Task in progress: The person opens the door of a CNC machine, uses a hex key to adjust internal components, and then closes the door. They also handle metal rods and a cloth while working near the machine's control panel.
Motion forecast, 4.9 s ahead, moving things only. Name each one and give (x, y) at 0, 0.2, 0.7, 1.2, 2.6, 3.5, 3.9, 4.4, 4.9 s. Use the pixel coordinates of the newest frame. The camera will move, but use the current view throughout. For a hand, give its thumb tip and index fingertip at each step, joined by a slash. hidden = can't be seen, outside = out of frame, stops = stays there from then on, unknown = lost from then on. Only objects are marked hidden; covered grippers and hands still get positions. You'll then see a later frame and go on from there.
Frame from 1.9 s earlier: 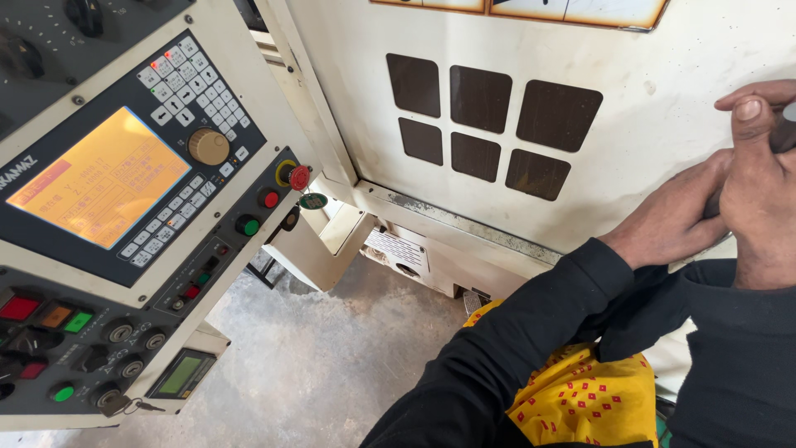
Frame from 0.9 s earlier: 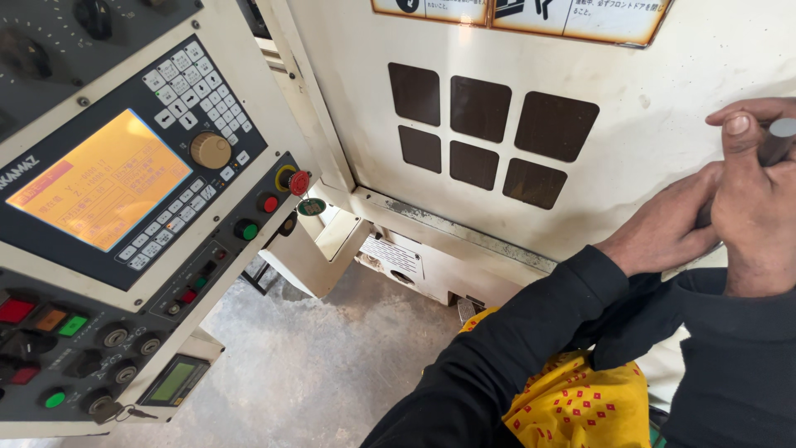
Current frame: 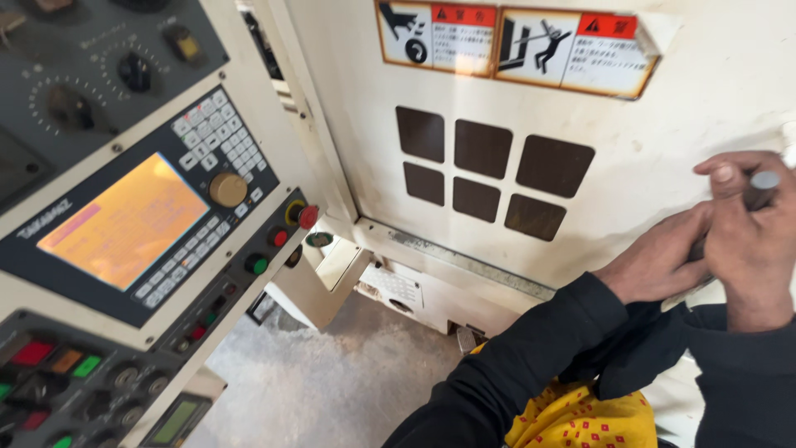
dull grey steel rod: (760, 189) (757, 197) (749, 210) (678, 197) (621, 196) (626, 195) stops
left hand: (716, 261)/(723, 217) (718, 267)/(720, 225) (703, 269)/(710, 234) (655, 252)/(660, 205) (626, 239)/(627, 202) (619, 243)/(617, 201) (621, 234)/(619, 209) (619, 233)/(615, 213) (620, 234)/(617, 215)
right hand: (717, 159)/(708, 172) (716, 174)/(711, 178) (705, 180)/(696, 186) (637, 165)/(635, 175) (591, 170)/(594, 175) (598, 176)/(604, 177) (599, 172)/(598, 175) stops

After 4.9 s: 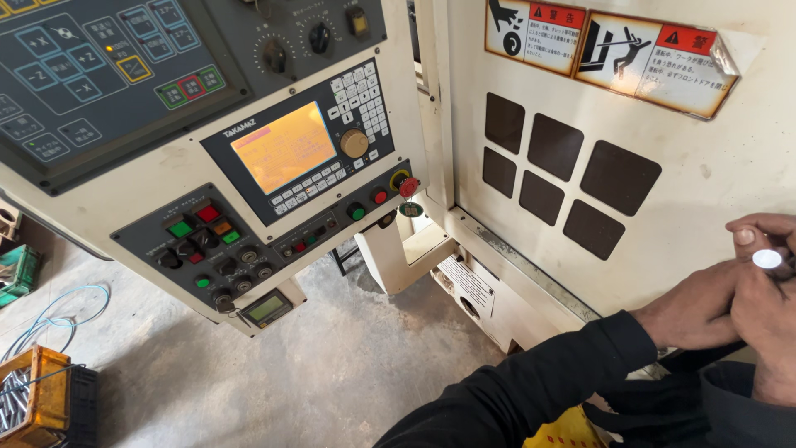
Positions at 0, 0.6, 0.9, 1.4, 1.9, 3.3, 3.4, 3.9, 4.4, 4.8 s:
dull grey steel rod: (771, 263) (770, 277) (764, 286) (631, 242) (693, 404) (792, 434) (788, 436) (784, 442) stops
dull grey steel rod: hidden hidden hidden hidden (637, 265) (702, 272) (706, 275) (705, 281) (709, 284) (710, 286)
left hand: (753, 317)/(758, 294) (756, 329)/(771, 291) (757, 337)/(774, 292) (692, 309)/(694, 280) (683, 254)/(669, 229) (767, 274)/(788, 266) (772, 277)/(794, 265) (771, 282)/(795, 266) (778, 288)/outside (779, 292)/outside
right hand: (742, 233)/(738, 240) (740, 239)/(738, 250) (734, 244)/(738, 252) (628, 223)/(641, 218) (697, 357)/(708, 335) (781, 391)/outside (777, 392)/outside (767, 398)/(756, 381) stops

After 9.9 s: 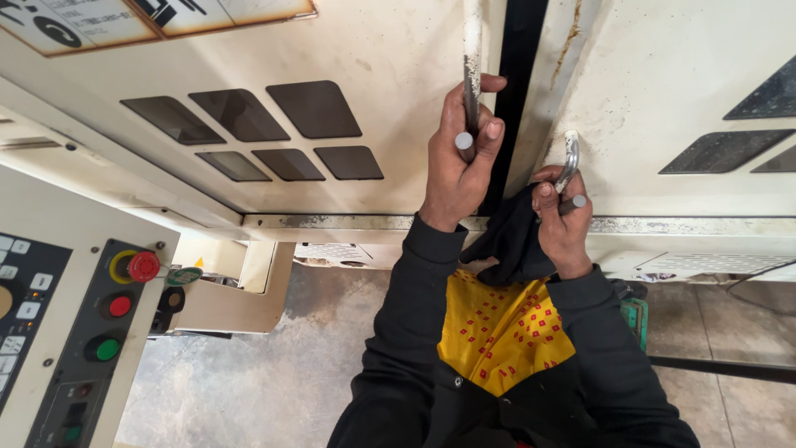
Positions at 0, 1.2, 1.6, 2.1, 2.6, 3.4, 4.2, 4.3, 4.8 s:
cream sliding door with warning labels: (308, 111) (308, 111) (308, 111) (308, 111) (308, 111) (308, 111) (205, 99) (184, 109) (191, 153)
cream sliding door with chrome handle: (728, 93) (728, 93) (728, 93) (728, 93) (728, 93) (728, 93) outside outside outside
dark cloth: (509, 240) (509, 240) (509, 240) (509, 240) (509, 240) (509, 240) (545, 239) (568, 239) (748, 242)
dull grey steel rod: (572, 204) (555, 215) (555, 217) (561, 218) (565, 219) (566, 209) (630, 211) (682, 210) outside
dull grey steel rod: (466, 147) (443, 167) (440, 168) (448, 167) (456, 169) (463, 156) (313, 165) (278, 168) (151, 165)
left hand: (500, 119)/(494, 85) (483, 136)/(476, 103) (479, 136)/(471, 106) (488, 137)/(480, 101) (495, 137)/(487, 101) (502, 129)/(497, 93) (328, 129)/(327, 122) (280, 127)/(278, 121) (131, 130)/(129, 122)
right hand: (544, 182)/(539, 178) (531, 195)/(528, 192) (530, 196)/(527, 193) (535, 197)/(533, 194) (541, 197)/(538, 194) (545, 188)/(542, 186) (608, 187)/(608, 187) (661, 182)/(660, 183) outside

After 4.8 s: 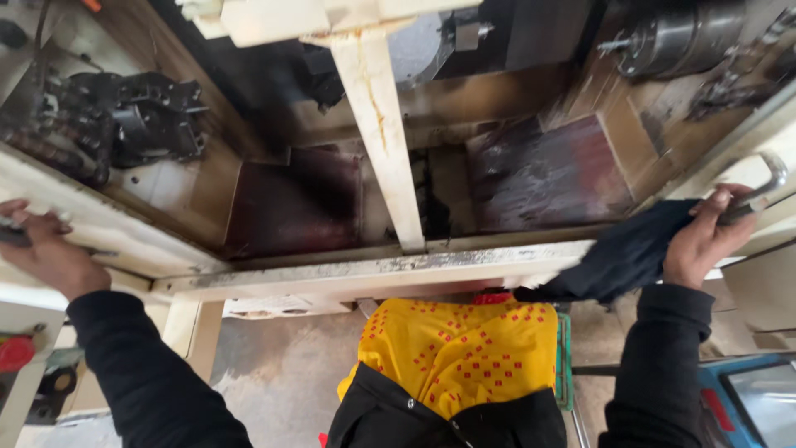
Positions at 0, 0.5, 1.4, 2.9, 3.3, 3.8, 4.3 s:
cream sliding door with warning labels: (75, 230) (10, 215) stops
dark cloth: (622, 255) (610, 306) stops
dull grey steel rod: (734, 214) (450, 256) (393, 273) (321, 244) (359, 249) (374, 266) (355, 224)
dull grey steel rod: (44, 241) (195, 263) (304, 188) (230, 274) (236, 290) (236, 291) (298, 241)
shiny machined steel rod: (194, 111) (194, 111) (300, 175) (225, 246) (235, 255) (238, 258) (275, 248)
left hand: (19, 209)/(16, 201) (184, 240)/(185, 237) (294, 193)/(302, 181) (234, 250)/(240, 226) (257, 261)/(251, 227) (256, 266)/(266, 244) (299, 251)/(293, 231)
right hand: (725, 191)/(722, 189) (466, 259)/(451, 252) (395, 277)/(388, 259) (302, 261)/(309, 245) (326, 257)/(339, 238) (341, 252)/(351, 236) (345, 196)/(335, 189)

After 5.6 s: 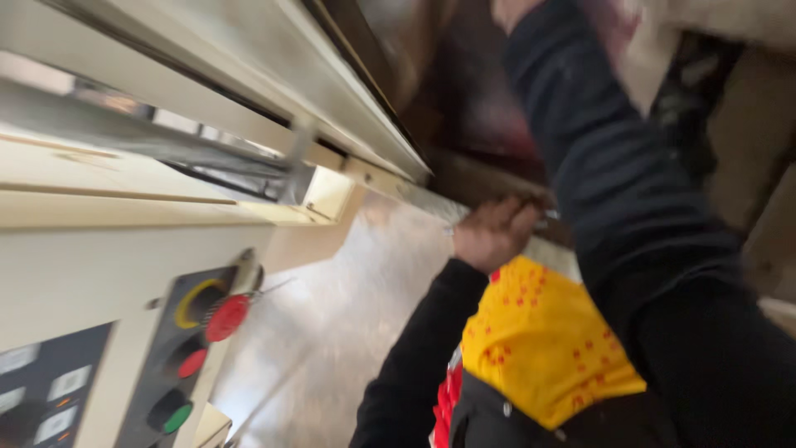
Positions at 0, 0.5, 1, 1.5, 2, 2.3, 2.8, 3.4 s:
dull grey steel rod: hidden (541, 226) (530, 218) (515, 200) outside outside outside hidden
shiny machined steel rod: (541, 214) (511, 225) (496, 216) (522, 206) outside outside outside (794, 313)
left hand: (525, 223)/(538, 212) (526, 220)/(544, 202) (518, 211)/(534, 194) (539, 199)/(540, 189) outside outside outside (775, 317)/outside

